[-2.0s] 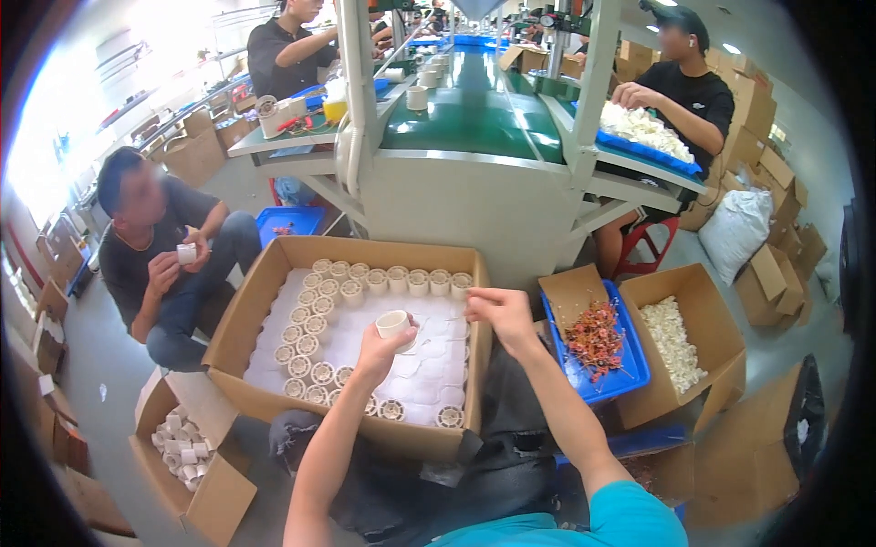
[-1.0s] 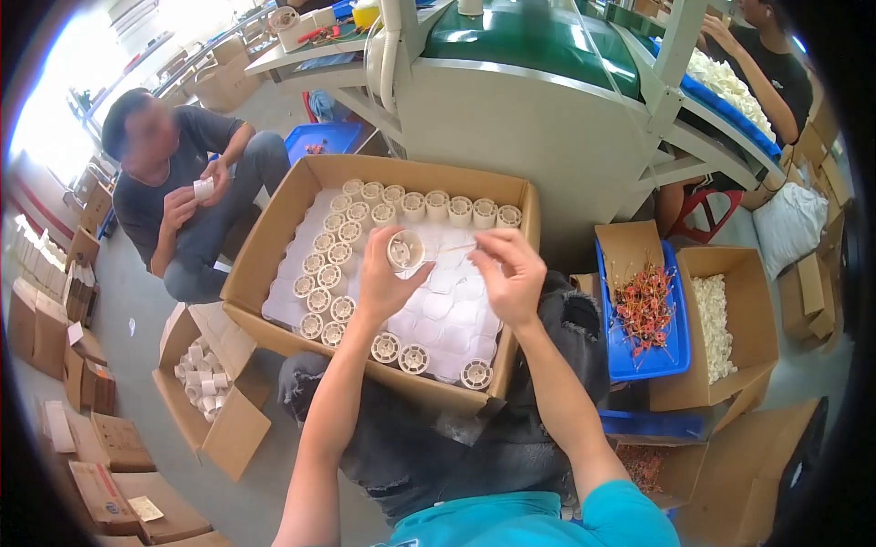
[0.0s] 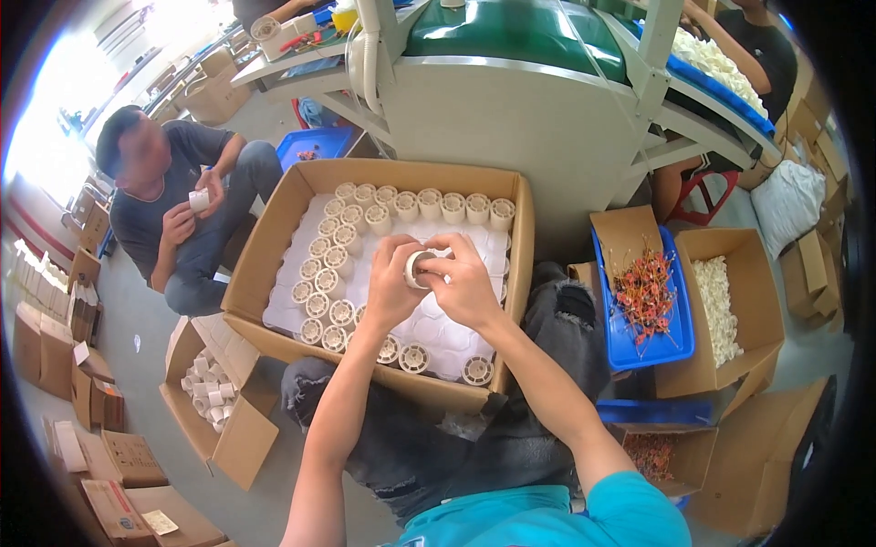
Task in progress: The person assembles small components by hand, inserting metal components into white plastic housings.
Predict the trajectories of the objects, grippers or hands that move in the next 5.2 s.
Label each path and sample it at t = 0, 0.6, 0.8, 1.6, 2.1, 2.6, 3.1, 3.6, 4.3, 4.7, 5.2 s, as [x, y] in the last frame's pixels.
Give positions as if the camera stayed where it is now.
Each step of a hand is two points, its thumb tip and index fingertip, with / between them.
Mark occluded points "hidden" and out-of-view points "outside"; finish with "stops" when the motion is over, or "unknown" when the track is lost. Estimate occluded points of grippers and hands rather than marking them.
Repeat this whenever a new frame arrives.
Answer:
white plastic housing: [420, 269] [425, 276] [426, 279] [425, 276] [405, 120] [435, 13] [447, 2] stops
white plastic housing: [413, 358] [413, 358] [413, 358] [413, 358] [413, 358] [413, 358] [413, 358] [413, 358] [413, 358] [412, 353] [408, 247]
orange wire with metal contact: hidden hidden hidden hidden hidden hidden hidden hidden hidden [691, 266] [442, 225]
left hand: [431, 275]/[421, 248] [439, 282]/[430, 257] [436, 281]/[430, 259] [437, 283]/[429, 260] [429, 141]/[404, 97] [446, 17]/outside [360, 31]/outside unknown
right hand: [427, 275]/[420, 265] [427, 281]/[422, 273] [427, 282]/[422, 274] [424, 280]/[419, 270] [454, 242]/[456, 224] [434, 262]/[435, 242] [433, 262]/[436, 242] [493, 248]/[495, 226] [641, 292]/[642, 285] [693, 280]/[694, 273] [466, 234]/[463, 219]

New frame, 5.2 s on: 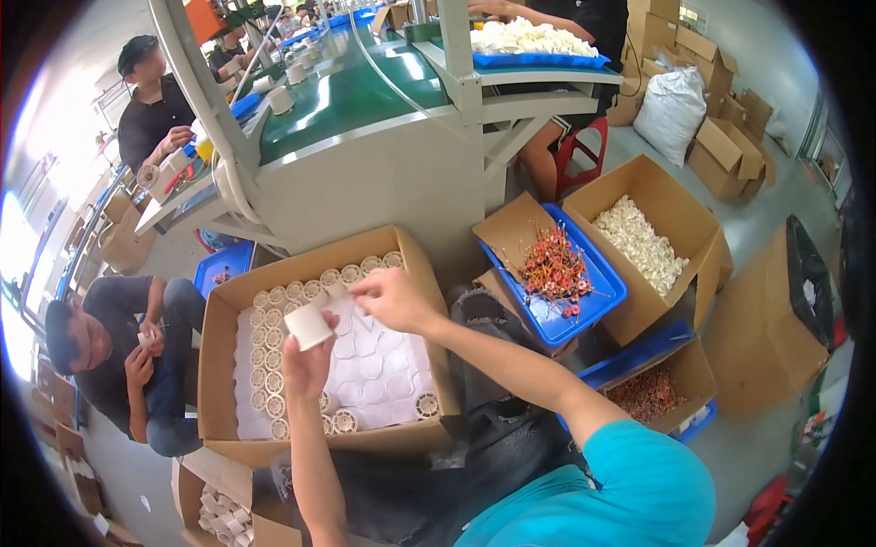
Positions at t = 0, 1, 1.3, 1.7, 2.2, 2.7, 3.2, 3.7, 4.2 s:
white plastic housing: [308, 325] [328, 345] [328, 339] [329, 337] [338, 340] [344, 341] [347, 344] [348, 349] [296, 252]
orange wire with metal contact: [339, 297] [357, 319] [353, 292] [337, 317] [340, 338] hidden hidden hidden hidden
left hand: [287, 337]/[308, 307] [356, 351]/[346, 330] [358, 339]/[329, 320] [356, 337]/[327, 318] [356, 342]/[336, 321] [360, 345]/[342, 324] [362, 344]/[344, 327] [363, 351]/[345, 333] [322, 255]/[295, 225]
right hand: [361, 296]/[355, 284] [365, 311]/[359, 303] [372, 284]/[369, 273] [355, 305]/[350, 297] [347, 339]/[341, 331] [347, 347]/[339, 339] [348, 347]/[339, 339] [349, 352]/[341, 345] [364, 294]/[360, 278]

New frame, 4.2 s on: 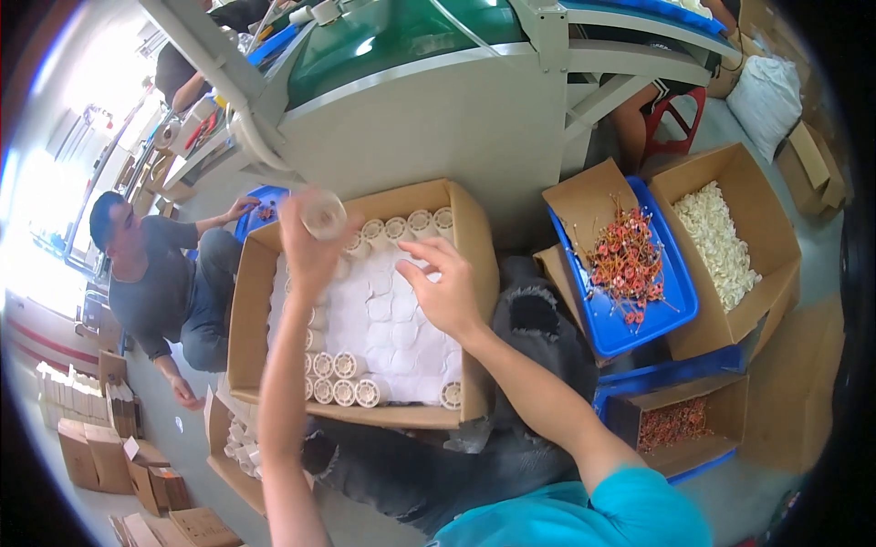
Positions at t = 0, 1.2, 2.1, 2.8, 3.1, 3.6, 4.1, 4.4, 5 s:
white plastic housing: [323, 215] [307, 36] [307, 36] [307, 36] [307, 36] hidden hidden hidden hidden
white plastic housing: [452, 395] [455, 398] [384, 361] [333, 359] [298, 375] [317, 350] [315, 339] [316, 339] [340, 346]
orange wire with metal contact: hidden hidden [649, 220] [503, 250] [385, 293] [396, 284] [365, 319] [366, 322] hidden
left hand: [353, 219]/[319, 186] [467, 398]/[470, 350] [418, 357]/[439, 306] [396, 332]/[400, 299] [365, 356]/[372, 323] [382, 348]/[372, 317] [366, 312]/[336, 297] [365, 311]/[335, 297] [385, 324]/[368, 303]
right hand: [397, 272]/[395, 251] [595, 233]/[596, 220] [661, 229]/[663, 215] [531, 245]/[523, 225] [385, 302]/[378, 285] [412, 279]/[402, 267] [388, 314]/[378, 302] [386, 318]/[375, 307] [373, 330]/[362, 321]

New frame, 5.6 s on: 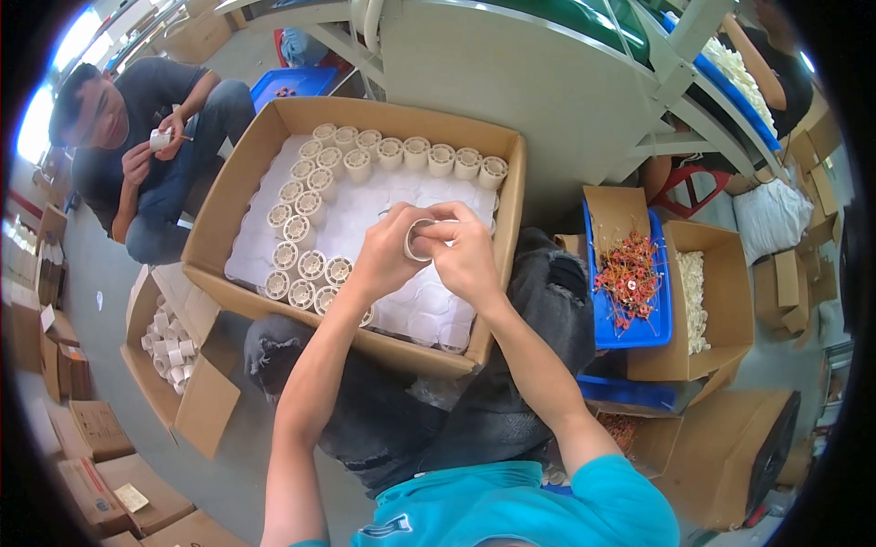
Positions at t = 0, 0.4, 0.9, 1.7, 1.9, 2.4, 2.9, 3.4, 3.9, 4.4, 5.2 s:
white plastic housing: [420, 239] [416, 241] [416, 251] [404, 234] [408, 235] [403, 241] [399, 220] outside outside stops
left hand: [430, 249]/[431, 219] [428, 254]/[427, 224] [429, 264]/[430, 238] [422, 243]/[420, 214] [427, 243]/[425, 215] [417, 244]/[415, 220] [418, 228]/[411, 198] outside outside [461, 213]/[466, 181] [416, 178]/[423, 155]
right hand: [422, 245]/[417, 230] [417, 247]/[410, 233] [418, 255]/[411, 245] [434, 234]/[424, 219] [430, 234]/[421, 221] [408, 242]/[402, 233] [420, 222]/[417, 208] [454, 220]/[451, 202] [449, 220]/[446, 200] [621, 250]/[620, 239] [690, 259]/[687, 244]

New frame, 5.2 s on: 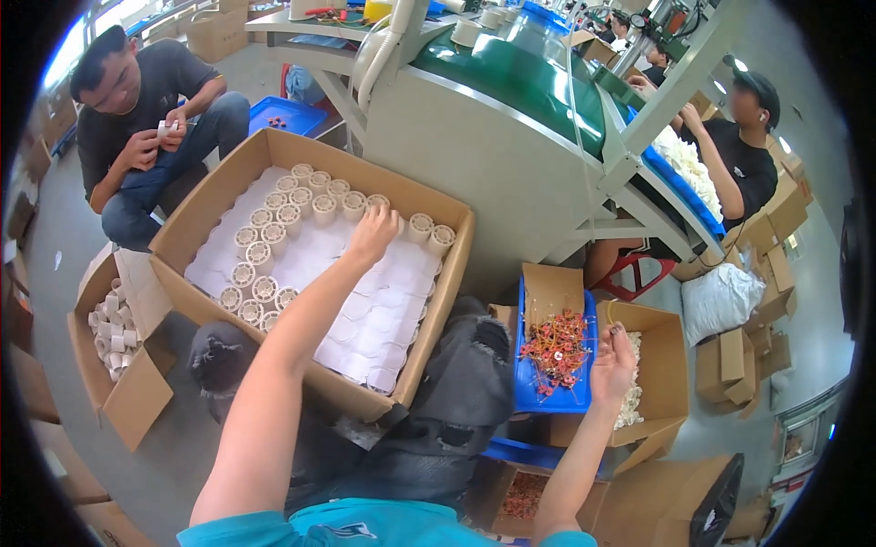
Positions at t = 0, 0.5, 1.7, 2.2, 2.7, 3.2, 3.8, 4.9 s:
white plastic housing: [396, 223] [327, 234] [367, 302] [347, 265] [333, 248] [347, 269] [354, 283] [337, 261]
orange wire with metal contact: [610, 315] [375, 256] [393, 269] [388, 289] [383, 267] [379, 245] [382, 254] [361, 260]
left hand: [378, 234]/[389, 215] [351, 246]/[348, 233] [375, 322]/[374, 292] [368, 280]/[353, 255] [357, 257]/[338, 240] [370, 282]/[360, 259] [368, 296]/[359, 267] [356, 267]/[337, 237]
right hand: [618, 335]/[617, 322] [389, 274]/[391, 258] [405, 265]/[405, 257] [423, 259]/[421, 248] [403, 286]/[396, 282] [388, 246]/[384, 231] [397, 263]/[400, 250] [376, 272]/[379, 259]

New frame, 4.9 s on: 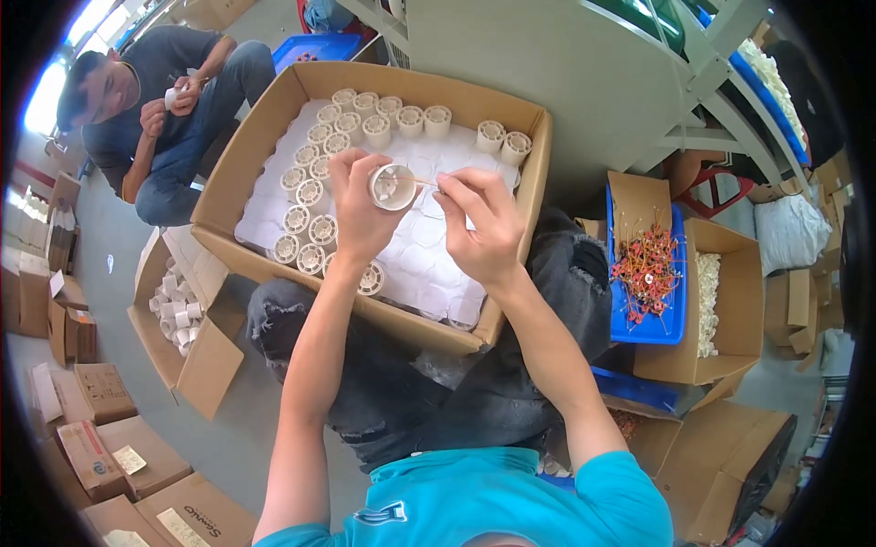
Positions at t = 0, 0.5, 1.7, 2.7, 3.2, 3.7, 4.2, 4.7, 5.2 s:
white plastic housing: [393, 187] [419, 201] [424, 205] [410, 202] outside outside outside outside hidden
white plastic housing: [490, 135] [490, 135] [490, 135] [490, 135] [490, 135] [490, 135] [473, 131] [443, 141] [420, 185]
left hand: [416, 190]/[388, 160] [422, 210]/[419, 176] [425, 210]/[423, 183] [421, 202]/[416, 177] [505, 8]/outside outside [474, 155]/[484, 124] [449, 154]/[435, 134] [445, 197]/[444, 176]
right hand: [442, 194]/[443, 178] [416, 207]/[416, 191] [419, 211]/[411, 199] [417, 207]/[410, 195] [489, 181]/[488, 165] [505, 181]/[506, 159] [493, 171]/[495, 153] [641, 242]/[641, 234] [633, 254]/[630, 246]

